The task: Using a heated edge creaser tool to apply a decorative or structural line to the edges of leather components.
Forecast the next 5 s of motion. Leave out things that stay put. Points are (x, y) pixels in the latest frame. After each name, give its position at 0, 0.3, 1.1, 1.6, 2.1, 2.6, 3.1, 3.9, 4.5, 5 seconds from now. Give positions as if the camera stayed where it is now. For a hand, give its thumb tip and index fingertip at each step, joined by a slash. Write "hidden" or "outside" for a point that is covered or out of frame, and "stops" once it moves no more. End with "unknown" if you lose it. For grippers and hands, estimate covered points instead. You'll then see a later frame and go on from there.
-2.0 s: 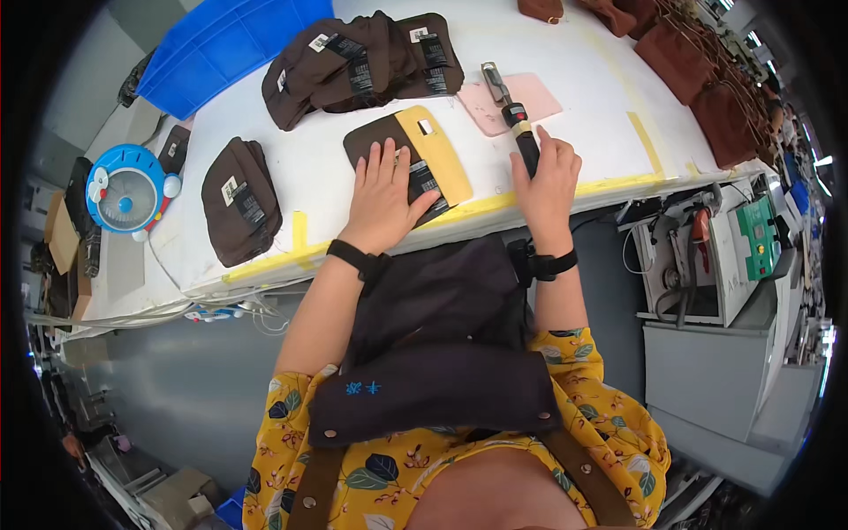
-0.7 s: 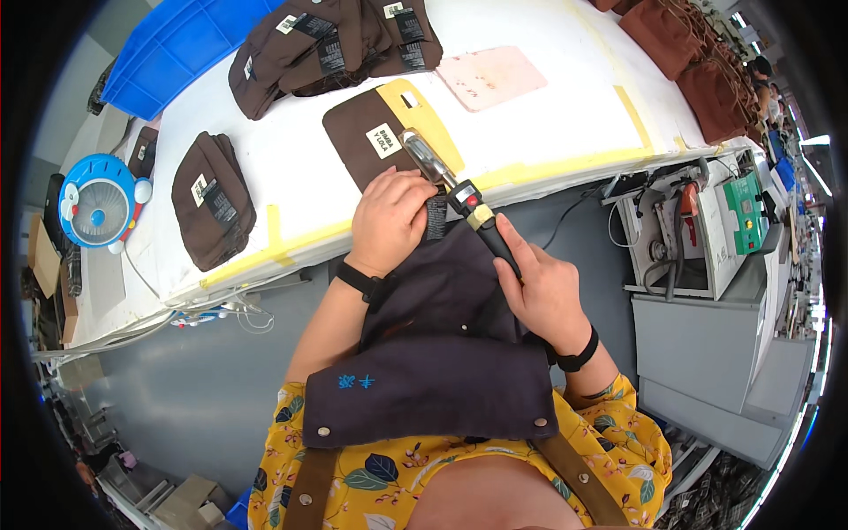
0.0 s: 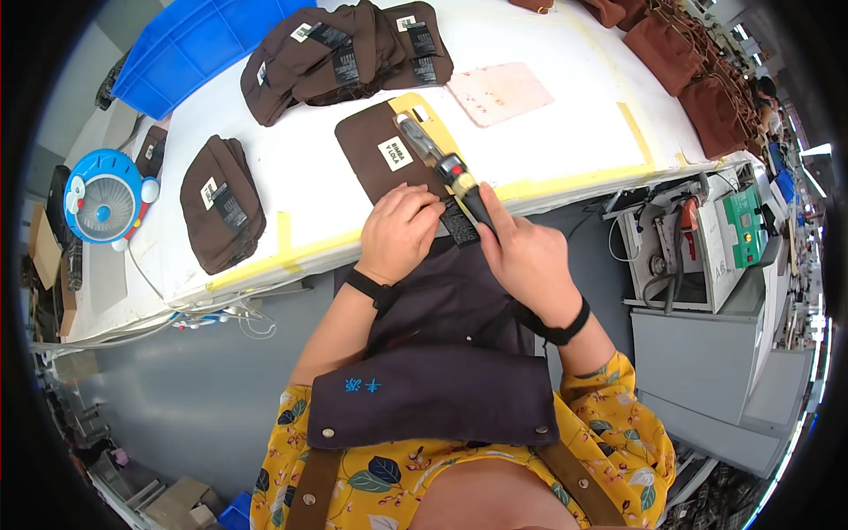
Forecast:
heated edge creaser tool: (453, 171) (434, 146) (491, 229) (425, 130) (442, 152) (440, 153) (439, 150) (446, 152) (483, 192) (475, 184)
left hand: (433, 218)/(439, 209) (435, 217)/(440, 207) (433, 217)/(437, 208) (437, 220)/(440, 211) (312, 507)/(326, 507) outside (169, 523)/outside (331, 283)/(326, 253) (436, 273)/(450, 236) (399, 504)/(405, 499)
right hand: (481, 229)/(486, 186) (459, 201)/(464, 161) (521, 290)/(526, 243) (454, 182)/(459, 143) (466, 209)/(473, 165) (466, 209)/(474, 166) (465, 207)/(477, 164) (481, 204)/(482, 162) (494, 216)/(499, 169) (490, 221)/(495, 179)

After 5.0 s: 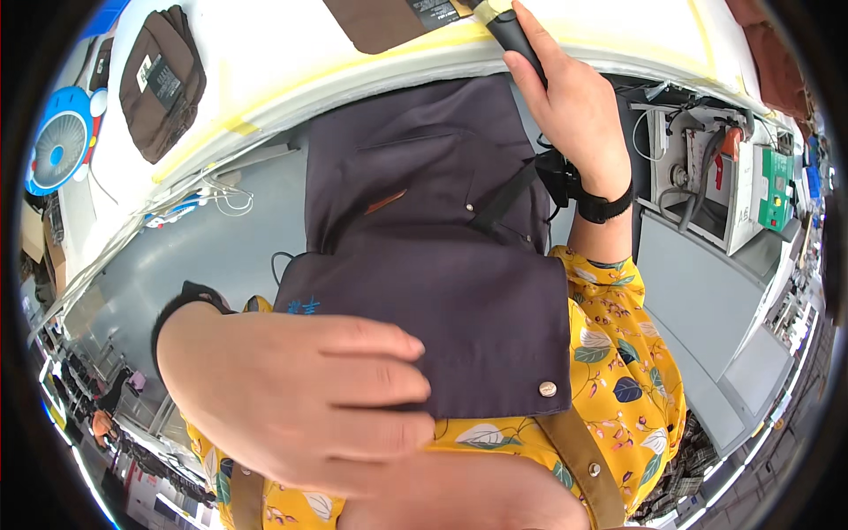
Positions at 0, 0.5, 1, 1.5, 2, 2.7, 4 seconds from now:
heated edge creaser tool: (493, 11) outside outside outside outside outside outside
left hand: (366, 469)/(374, 458) (400, 167)/(424, 126) (437, 30)/outside (431, 38)/(432, 0) (420, 40)/(436, 30) (422, 40)/(433, 33) (425, 42)/(430, 35)
right hand: (512, 61)/(524, 9) (496, 58)/(512, 11) (502, 65)/(521, 18) (479, 29)/outside (491, 40)/outside outside (465, 1)/outside

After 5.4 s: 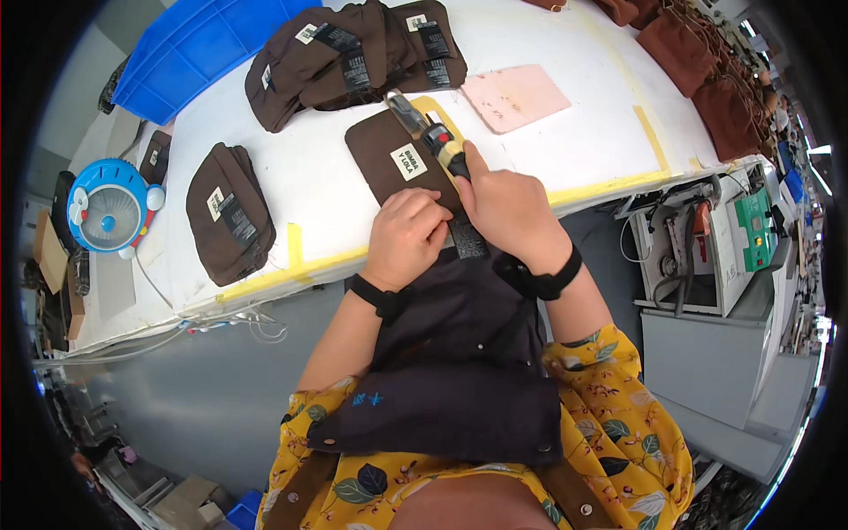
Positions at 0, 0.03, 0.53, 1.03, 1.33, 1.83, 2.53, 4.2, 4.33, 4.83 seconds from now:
heated edge creaser tool: (439, 138) (436, 138) (489, 228) (489, 238) (439, 146) (504, 253) (492, 233) (528, 226) (536, 155) (535, 121)
yellow template card: (439, 117) (439, 117) (439, 117) (439, 117) (439, 117) (439, 117) (439, 117) (439, 117) (439, 117) (441, 153)
left hand: (439, 221)/(441, 218) (439, 220)/(442, 217) (435, 221)/(438, 219) (438, 221)/(438, 220) (441, 222)/(439, 221) (435, 219)/(434, 218) (435, 221)/(434, 218) (437, 214)/(446, 186) (441, 214)/(434, 193) (410, 216)/(413, 199)
right hand: (464, 188)/(475, 151) (460, 184)/(472, 147) (511, 281)/(521, 232) (507, 291)/(519, 242) (460, 193)/(474, 153) (529, 307)/(538, 257) (514, 286)/(525, 239) (555, 273)/(560, 231) (547, 206)/(555, 177) (433, 160)/(446, 139)

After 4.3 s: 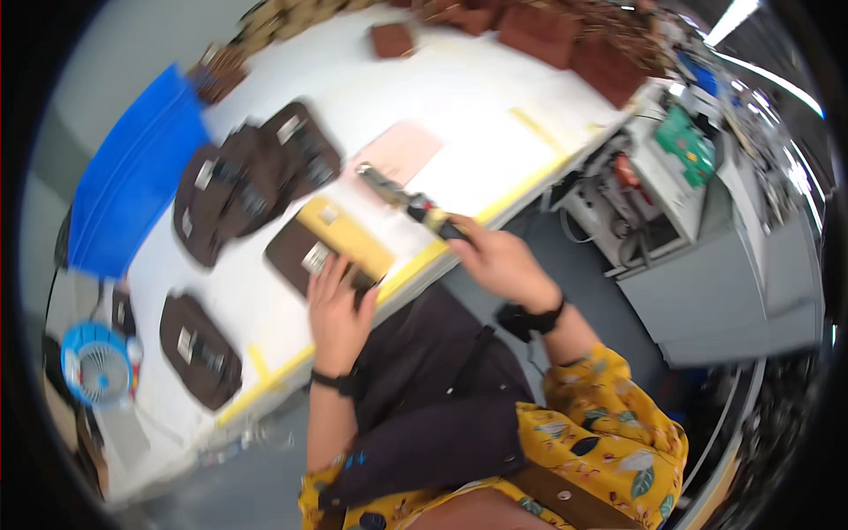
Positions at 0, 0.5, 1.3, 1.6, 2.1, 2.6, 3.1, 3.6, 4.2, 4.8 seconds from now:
heated edge creaser tool: (421, 208) (412, 177) (412, 177) (412, 177) (412, 177) (412, 177) (412, 177) (412, 177) (412, 170) (356, 226)
yellow template card: (347, 236) (345, 241) (323, 256) (319, 255) (315, 261) (356, 201) (349, 234) (339, 246) (325, 239) (325, 239)
brown labeled fabric pocket: (314, 265) (304, 272) (204, 328) (196, 350) stops
brown labeled fabric pocket: (223, 184) (223, 184) (223, 184) (223, 184) (219, 190) (284, 236) (315, 273) (316, 270) stops
left hand: (370, 291)/(358, 275) (344, 303)/(342, 287) (183, 326)/(185, 316) (172, 345)/(155, 343) (223, 211)/(216, 202) (319, 279)/(316, 272) (356, 288)/(312, 255) unknown
right hand: (454, 246)/(453, 216) (345, 247)/(352, 222) (363, 233)/(363, 232) (356, 238)/(360, 234) (352, 245)/(357, 238) (397, 195)/(392, 197) (384, 215)/(385, 203) (366, 235)/(369, 221) (425, 203)/(436, 180) (390, 250)/(395, 232)

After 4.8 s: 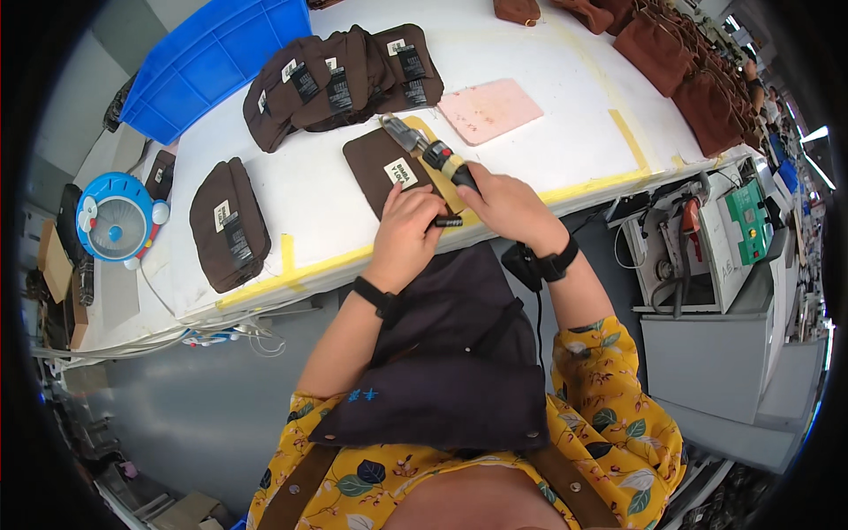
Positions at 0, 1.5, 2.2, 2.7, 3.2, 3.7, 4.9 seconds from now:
heated edge creaser tool: (439, 155) (437, 158) (448, 177) (466, 193) (447, 171) (494, 231) (427, 148)
left hand: (433, 225)/(439, 215) (450, 232)/(453, 224) stops
right hand: (461, 191)/(470, 177) (451, 194)/(475, 191) (464, 212)/(488, 209) (480, 233)/(506, 230) (467, 208)/(491, 205) (512, 274)/(537, 267) (441, 183)/(466, 181)

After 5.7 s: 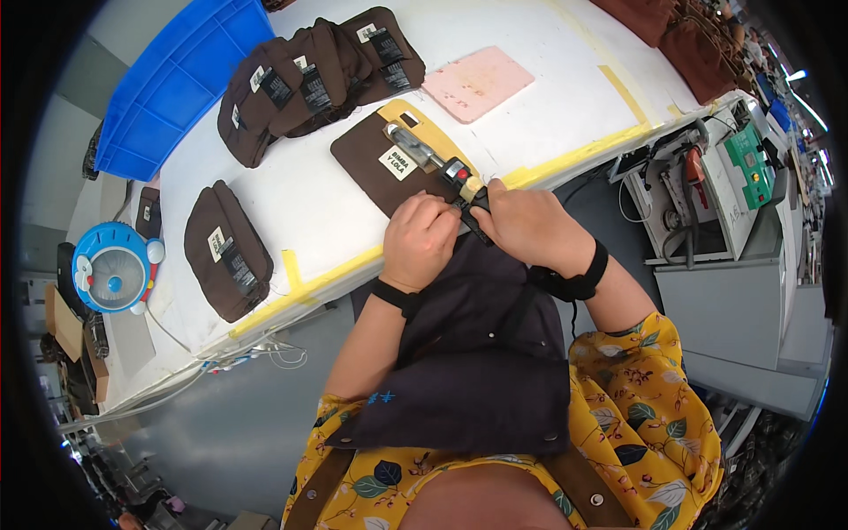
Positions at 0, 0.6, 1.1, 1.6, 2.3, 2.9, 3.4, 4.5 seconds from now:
heated edge creaser tool: (456, 172) (426, 143) (421, 137) (511, 227) (454, 160) (517, 213) (501, 207) (503, 114)
left hand: (454, 218)/(454, 214) (454, 218)/(454, 214) (455, 218)/(455, 215) (454, 219)/(454, 215) (452, 219)/(452, 215) (453, 217)/(454, 214) (452, 219)/(454, 216) (440, 211)/(459, 187)
right hand: (477, 213)/(501, 202) (448, 177)/(472, 172) (445, 174)/(470, 167) (534, 269)/(560, 259) (477, 195)/(502, 187) (546, 252)/(568, 236) (528, 247)/(553, 234) (523, 147)/(540, 141)

